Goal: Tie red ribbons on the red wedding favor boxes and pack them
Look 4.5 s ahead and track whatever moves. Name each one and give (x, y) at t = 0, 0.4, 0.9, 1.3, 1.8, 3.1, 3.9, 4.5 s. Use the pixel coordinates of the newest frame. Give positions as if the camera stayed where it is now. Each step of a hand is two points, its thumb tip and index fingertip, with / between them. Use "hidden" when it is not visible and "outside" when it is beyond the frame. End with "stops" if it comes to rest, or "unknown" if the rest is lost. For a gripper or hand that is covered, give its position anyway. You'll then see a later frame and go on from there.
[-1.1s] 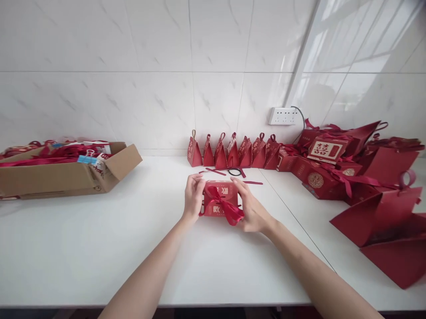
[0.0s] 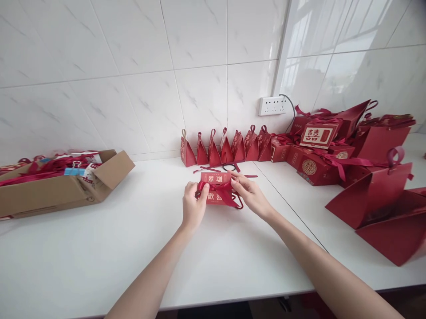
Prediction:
left hand: (207, 184)/(204, 194) (211, 188)/(207, 192) (220, 197)/(219, 199) (204, 182)/(207, 189) (209, 185)/(208, 190) (213, 188)/(202, 175) (219, 191)/(203, 177) (218, 189)/(203, 177)
right hand: (231, 183)/(230, 194) (235, 177)/(232, 189) (239, 175)/(233, 182) (239, 175)/(234, 183) (238, 174)/(239, 189) (233, 180)/(230, 192) (227, 192)/(231, 196) (230, 205)/(238, 208)

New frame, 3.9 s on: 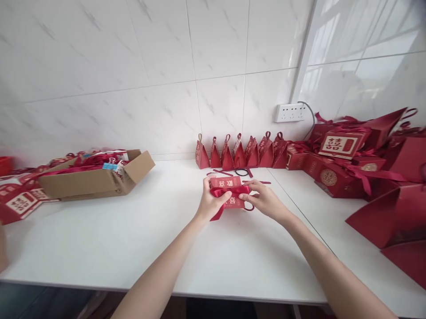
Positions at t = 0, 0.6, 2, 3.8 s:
left hand: (231, 192)/(216, 178) (230, 190)/(217, 178) (218, 182)/(218, 185) unknown
right hand: (238, 194)/(242, 198) (242, 206)/(249, 210) (245, 182)/(246, 190) unknown

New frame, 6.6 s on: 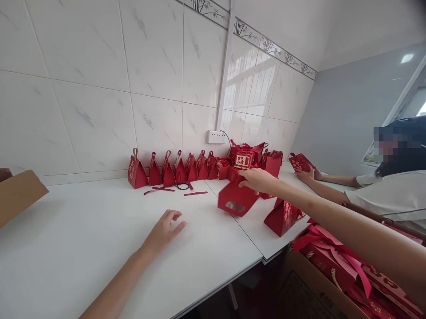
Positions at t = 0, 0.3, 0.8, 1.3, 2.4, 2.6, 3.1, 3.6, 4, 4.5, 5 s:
red favor bag with clear window: (238, 197) (195, 215) (184, 213) (179, 223) (179, 224) (179, 218) (177, 200) (177, 203) (180, 191) (205, 201) (191, 200)
left hand: (184, 222)/(182, 217) (187, 224)/(181, 208) (178, 214)/(176, 206) (177, 207)/(174, 208) (175, 204)/(172, 208) (171, 213)/(170, 207) (170, 208)/(171, 207) (173, 210)/(164, 199) (169, 211)/(166, 199) (184, 227)/(192, 217) (184, 223)/(175, 204)
right hand: (240, 184)/(243, 185) (188, 192)/(188, 189) (191, 192)/(190, 196) (186, 201)/(183, 204) (184, 202)/(182, 199) (185, 209)/(187, 188) (189, 198)/(183, 197) (190, 194)/(177, 202) (192, 194)/(185, 194) unknown

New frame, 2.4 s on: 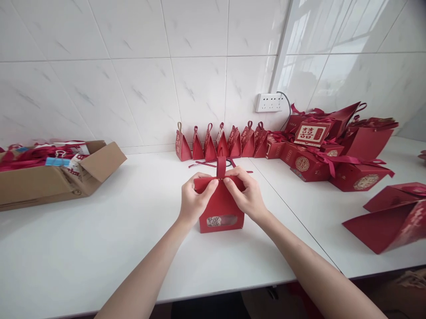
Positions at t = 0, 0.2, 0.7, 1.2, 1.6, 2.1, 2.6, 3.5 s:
red favor bag with clear window: (221, 205) (221, 195) (218, 176) (218, 179) (222, 167) (254, 183) (234, 179) (221, 179)
left hand: (216, 181)/(214, 184) (212, 188)/(211, 182) (211, 183)/(212, 181) (214, 186)/(205, 173) (210, 187)/(207, 173) (226, 206)/(237, 200) (226, 202)/(216, 181) (211, 179)/(210, 176)
right hand: (227, 180)/(225, 176) (228, 187)/(230, 163) (231, 175)/(225, 173) (233, 171)/(219, 177) (236, 172)/(227, 170) unknown

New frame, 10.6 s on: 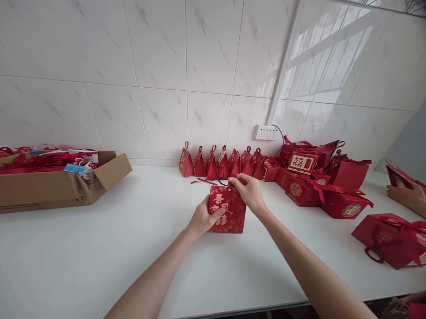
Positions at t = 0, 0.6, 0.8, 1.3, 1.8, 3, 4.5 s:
red favor bag with gold floral print: (227, 210) (224, 222) (226, 223) (222, 220) (218, 224) (216, 217) (227, 198)
left hand: (226, 209)/(220, 200) (228, 213)/(212, 196) (232, 213)/(217, 194) (224, 202)/(221, 200) (219, 197)/(219, 203) (212, 193)/(211, 193) (230, 219)/(220, 192)
right hand: (229, 178)/(233, 186) (233, 197)/(225, 212) (252, 197)/(227, 219) (233, 194)/(232, 194) (229, 203)/(226, 200) (225, 202)/(223, 197) (227, 201)/(227, 197)

